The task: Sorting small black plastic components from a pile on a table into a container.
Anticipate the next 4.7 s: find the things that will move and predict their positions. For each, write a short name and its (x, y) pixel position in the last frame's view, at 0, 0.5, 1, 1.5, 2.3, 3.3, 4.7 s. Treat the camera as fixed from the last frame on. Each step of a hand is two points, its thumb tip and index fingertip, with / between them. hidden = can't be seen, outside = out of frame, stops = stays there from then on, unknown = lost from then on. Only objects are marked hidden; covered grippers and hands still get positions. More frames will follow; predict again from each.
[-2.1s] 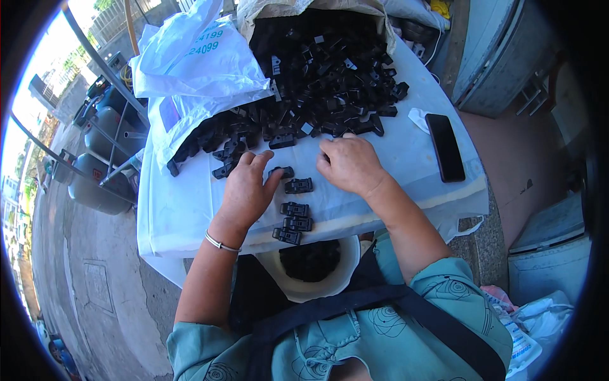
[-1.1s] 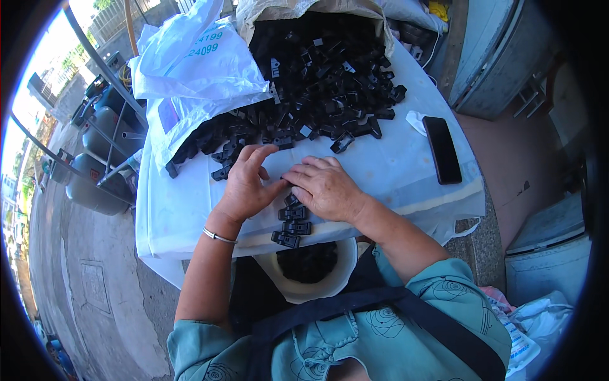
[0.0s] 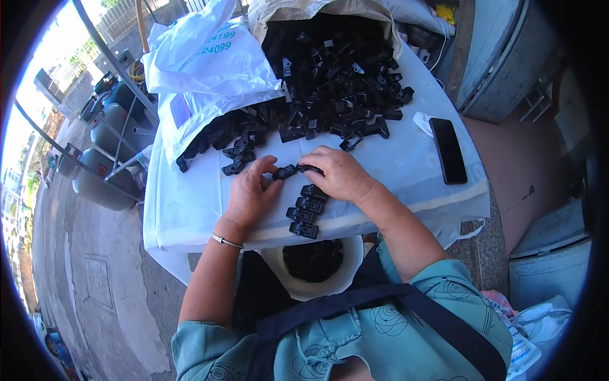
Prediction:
black plastic buckle: (285, 172) (283, 174) (286, 210) stops
black plastic buckle: hidden hidden (241, 166) (285, 167) (288, 173) (308, 210) (308, 210)
black plastic buckle: hidden hidden hidden hidden hidden (280, 165) (329, 205)
left hand: (276, 185)/(274, 160) (279, 186)/(277, 159) (241, 175)/(237, 161) (278, 167)/(272, 156) (282, 186)/(281, 157) (278, 177)/(274, 151) (241, 174)/(238, 156)
right hand: (311, 171)/(304, 158) (291, 180)/(282, 173) (316, 172)/(305, 162) (319, 159)/(315, 146) (303, 180)/(291, 169) (324, 154)/(316, 142) (311, 159)/(304, 144)

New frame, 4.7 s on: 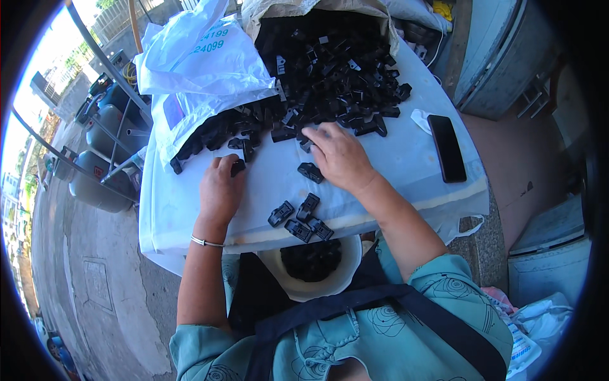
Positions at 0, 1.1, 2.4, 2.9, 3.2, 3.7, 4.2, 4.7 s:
black plastic buckle: (237, 168) (287, 169) (300, 179) (300, 179) (300, 179) (296, 189) (304, 194) (304, 194)
black plastic buckle: hidden hidden (265, 147) (268, 157) (286, 171) (288, 169) (295, 182) (295, 182)
black plastic clip piece: hidden hidden hidden (331, 138) (301, 160) hidden hidden hidden
left hand: (238, 173)/(235, 155) (282, 183)/(280, 161) (258, 159)/(252, 141) (268, 165)/(265, 149) (287, 181)/(285, 154) (280, 179)/(278, 146) (268, 147)/(272, 131) (275, 175)/(272, 161)
right hand: (309, 158)/(301, 142) (315, 170)/(305, 157) (297, 150)/(296, 132) (329, 147)/(334, 139) (306, 168)/(303, 153) (296, 182)/(286, 166) (299, 141)/(288, 131) (323, 168)/(313, 157)

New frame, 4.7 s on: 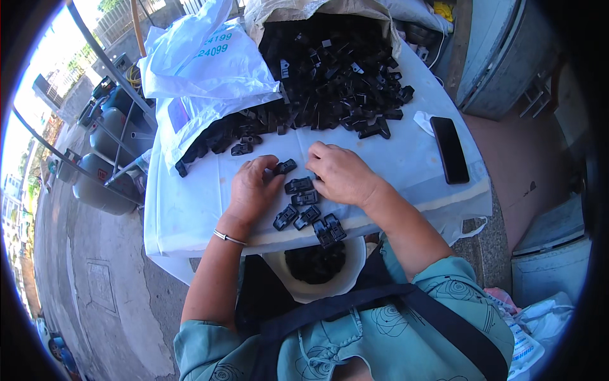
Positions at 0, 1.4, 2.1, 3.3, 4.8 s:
black plastic buckle: (305, 198) (305, 202) (313, 224) (313, 224) hidden
black plastic buckle: (284, 168) (290, 173) (294, 223) stops
left hand: (278, 179)/(275, 166) (272, 178)/(271, 156) (283, 131)/(275, 114) (268, 178)/(263, 156) (280, 209)/(271, 176)
right hand: (325, 171)/(315, 161) (298, 185)/(290, 172) (332, 147)/(333, 118) (298, 171)/(294, 164) (289, 209)/(277, 199)

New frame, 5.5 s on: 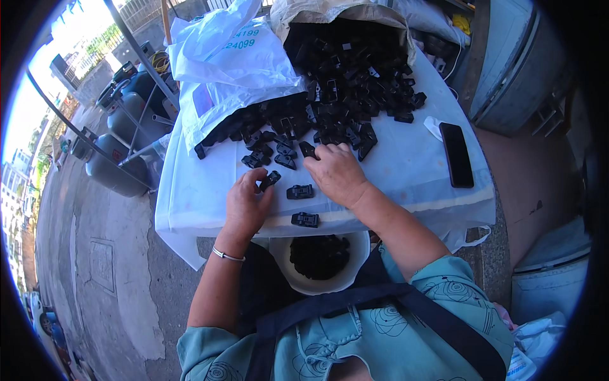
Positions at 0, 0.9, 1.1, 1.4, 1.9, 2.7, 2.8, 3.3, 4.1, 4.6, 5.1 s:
black plastic buckle: (300, 191) (300, 191) (300, 191) (300, 191) (302, 213) (304, 220) stops
black plastic buckle: (269, 180) (295, 191) (289, 191) (289, 193) (294, 196) (312, 218) stops
black plastic buckle: hidden hidden hidden hidden hidden (271, 188) (274, 182) (291, 185) (306, 198) stops
black plastic buckle: hidden hidden hidden hidden hidden hidden hidden (249, 163) (278, 175) (291, 181) (283, 186)
left hand: (270, 188)/(267, 172) (292, 201)/(283, 165) (294, 202)/(280, 161) (293, 203)/(281, 163) (286, 198)/(283, 168) (272, 190)/(266, 177) (276, 188)/(272, 176) (285, 195)/(283, 170) (277, 184)/(271, 170) (285, 191)/(280, 167) (290, 194)/(283, 167)
right hand: (312, 167)/(307, 161) (306, 180)/(298, 169) (301, 192)/(292, 186) (300, 194)/(289, 184) (300, 209)/(292, 188) (314, 182)/(308, 171) (313, 188)/(305, 173) (301, 186)/(290, 175) (307, 157)/(301, 142) (324, 170)/(313, 159) (302, 188)/(289, 182)

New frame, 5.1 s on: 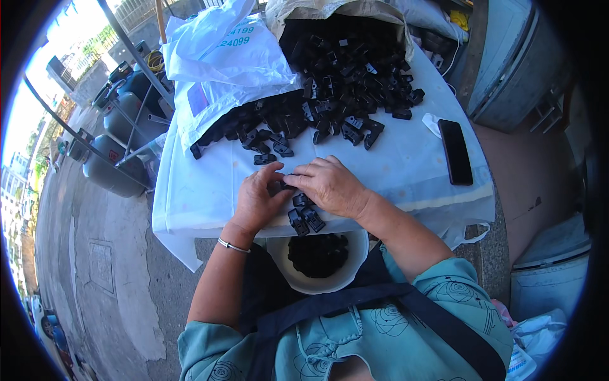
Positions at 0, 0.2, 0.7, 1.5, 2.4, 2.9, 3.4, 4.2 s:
black plastic buckle: (281, 186) (285, 185) (314, 190) stops
black plastic buckle: (265, 158) (265, 158) (277, 166) (300, 174) (314, 178) stops
black plastic buckle: hidden hidden (284, 148) (284, 148) (291, 151) (297, 169) (302, 167) (311, 162)
black plastic clip piece: hidden hidden hidden (352, 135) (355, 130) (356, 128) (332, 157) (332, 157)
left hand: (289, 192)/(281, 165) (286, 192)/(279, 168) (273, 173)/(269, 160) (291, 187)/(292, 161) (287, 159)/(285, 142) (301, 170)/(300, 155) (304, 182)/(306, 167) (301, 155)/(305, 144)
right hand: (300, 186)/(287, 180) (297, 189)/(284, 179) (362, 141)/(366, 134) (309, 174)/(299, 161) (341, 143)/(338, 131) (352, 135)/(356, 120) (337, 160)/(329, 145) (334, 152)/(325, 147)

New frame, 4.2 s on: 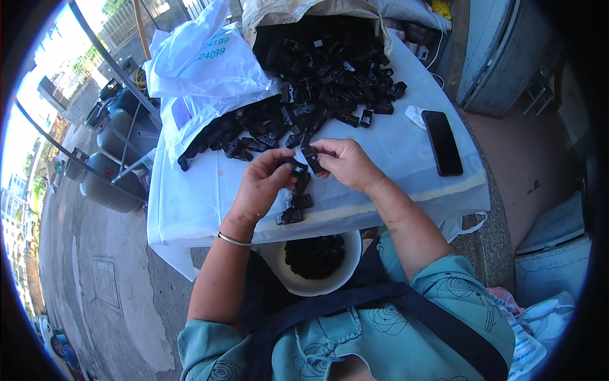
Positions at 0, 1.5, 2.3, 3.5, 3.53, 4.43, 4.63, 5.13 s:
black plastic buckle: (293, 166) (276, 194) (285, 203) (295, 208) stops
black plastic buckle: hidden hidden hidden (273, 182) (274, 181) (284, 194) stops
black plastic buckle: hidden hidden hidden (238, 166) (238, 166) (270, 176) (269, 174) (263, 178)
black plastic clip piece: (312, 159) (308, 188) hidden hidden hidden hidden hidden hidden
left hand: (282, 160)/(286, 149) (275, 203)/(275, 177) (259, 172)/(261, 154) (283, 190)/(280, 159) (283, 190)/(281, 159) (269, 186)/(265, 166) (273, 184)/(262, 151) (273, 186)/(261, 153)
right hand: (316, 154)/(307, 149) (321, 192)/(309, 174) (296, 208)/(284, 192) (292, 181)/(284, 178) (293, 182)/(284, 179) (297, 167)/(294, 154) (285, 173)/(275, 165) (278, 178)/(264, 174)

